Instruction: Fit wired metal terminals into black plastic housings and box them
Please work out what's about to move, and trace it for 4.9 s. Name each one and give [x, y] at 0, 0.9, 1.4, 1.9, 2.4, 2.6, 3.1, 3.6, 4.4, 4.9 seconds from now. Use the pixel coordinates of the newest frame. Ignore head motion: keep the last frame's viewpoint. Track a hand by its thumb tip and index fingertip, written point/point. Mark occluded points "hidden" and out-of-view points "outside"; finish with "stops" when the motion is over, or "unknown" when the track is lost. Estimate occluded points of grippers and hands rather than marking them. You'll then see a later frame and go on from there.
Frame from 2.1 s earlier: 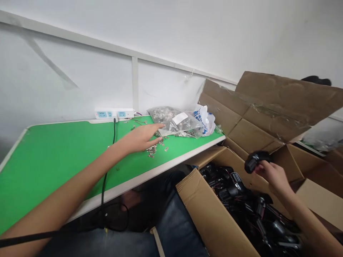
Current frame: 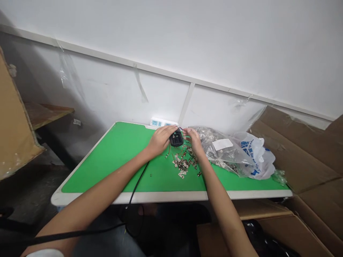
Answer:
black plastic housing: [176, 138] [173, 139] [172, 138] [171, 133] [171, 134] [171, 134] [174, 135] [178, 136] stops
left hand: [170, 137]/[178, 129] [166, 138]/[175, 130] [166, 138]/[173, 131] [172, 134]/[172, 129] [174, 136]/[173, 132] [174, 137]/[173, 133] [174, 140]/[176, 134] [177, 145]/[178, 130] stops
right hand: [186, 131]/[183, 132] [180, 155]/[179, 155] [180, 142]/[177, 136] [174, 136]/[173, 134] [174, 136]/[175, 135] [174, 136]/[176, 136] [177, 137]/[179, 135] [179, 137]/[181, 132] [179, 138]/[180, 137] [179, 137]/[179, 137]

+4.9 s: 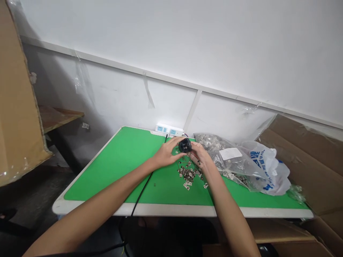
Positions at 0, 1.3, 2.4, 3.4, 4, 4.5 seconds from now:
black plastic housing: [185, 146] [182, 146] [184, 144] [169, 137] [175, 140] [178, 141]
wired metal terminal: hidden hidden hidden [185, 160] [188, 151] [194, 139]
left hand: [186, 154]/[187, 138] [183, 153]/[184, 141] [184, 153]/[183, 138] [174, 139]/[166, 132] [180, 145]/[173, 137] [182, 148]/[175, 139]
right hand: [185, 144]/[185, 144] [183, 143]/[183, 144] [184, 140]/[188, 134] [182, 168]/[182, 167] [186, 150]/[188, 149] [195, 138]/[196, 138]

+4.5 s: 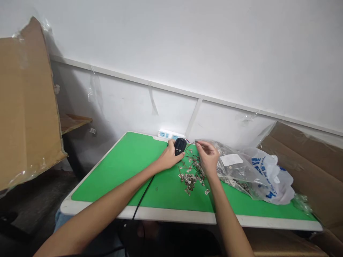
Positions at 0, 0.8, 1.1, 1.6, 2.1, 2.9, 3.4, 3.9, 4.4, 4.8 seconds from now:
black plastic housing: [180, 146] [182, 164] [180, 164] [179, 164] [181, 167] [173, 146] [171, 148] [175, 153] stops
wired metal terminal: [195, 144] [182, 188] [181, 188] [181, 189] [181, 191] hidden hidden hidden hidden hidden
left hand: [184, 154]/[177, 144] [185, 145]/[189, 148] [185, 146]/[187, 150] [183, 147]/[185, 149] [185, 147]/[187, 150] [166, 133]/[168, 135] [166, 132]/[170, 135] [174, 137]/[178, 140] [176, 145]/[180, 143] [176, 145]/[180, 143]
right hand: [196, 144]/[197, 143] [187, 148]/[185, 148] [186, 150]/[183, 150] [186, 150]/[186, 149] [186, 150]/[187, 151] [163, 205]/[177, 166] [181, 172]/[184, 156] [176, 137]/[173, 144] [178, 142]/[175, 147] [179, 143]/[176, 149]

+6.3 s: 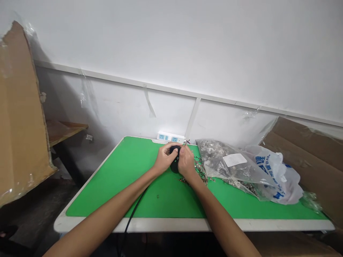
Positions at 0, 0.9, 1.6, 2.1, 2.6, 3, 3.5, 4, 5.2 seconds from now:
black plastic housing: [175, 159] [182, 158] [183, 157] [185, 159] [193, 162] [198, 168] [198, 170] [198, 168] [195, 166]
left hand: [179, 149]/[182, 146] [178, 141]/[178, 139] [177, 152]/[183, 145] [175, 143]/[181, 135] [187, 153]/[195, 148] [191, 162]/[201, 152] [192, 164]/[202, 154] [193, 161]/[204, 152] [193, 161]/[203, 151]
right hand: [182, 149]/[174, 150] [181, 145]/[179, 144] [177, 151]/[178, 148] [181, 150]/[180, 147] [186, 174]/[190, 153] [189, 185]/[193, 161] [191, 186]/[194, 164] [188, 183]/[193, 160] [186, 178]/[191, 159]

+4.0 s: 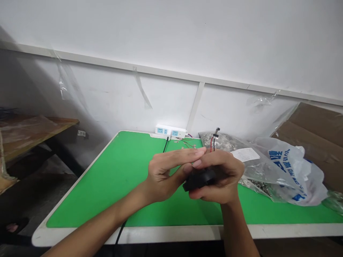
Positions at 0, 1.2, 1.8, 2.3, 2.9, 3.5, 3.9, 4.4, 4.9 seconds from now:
black plastic housing: [201, 179] [196, 177] [184, 183] [171, 192] [170, 191] [175, 180] [173, 185] stops
left hand: [194, 168]/[209, 157] [194, 167]/[209, 154] [192, 173]/[200, 157] [187, 202]/[193, 159] [186, 193]/[192, 162] [186, 164]/[188, 158] [182, 174]/[187, 159] [181, 175]/[189, 161] [176, 182]/[188, 162]
right hand: [187, 204]/[194, 168] [184, 194]/[191, 167] [166, 197]/[179, 178] [163, 194]/[179, 194] [164, 186]/[180, 193] [161, 196]/[183, 164] [159, 194]/[174, 170] [161, 194]/[172, 171] [161, 192]/[170, 172]

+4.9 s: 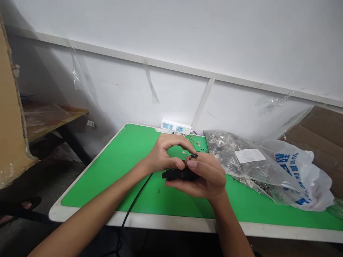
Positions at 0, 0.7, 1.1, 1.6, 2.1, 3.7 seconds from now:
black plastic housing: [181, 173] [191, 154] [186, 150] [181, 154] [164, 153] hidden
left hand: [185, 172]/[194, 156] [184, 132]/[189, 133] [180, 142]/[181, 129] [175, 143]/[184, 138] [171, 167]/[161, 139] unknown
right hand: [169, 181]/[181, 162] [189, 144]/[198, 141] [188, 135]/[190, 132] [187, 137]/[183, 137] [180, 140]/[170, 129] unknown

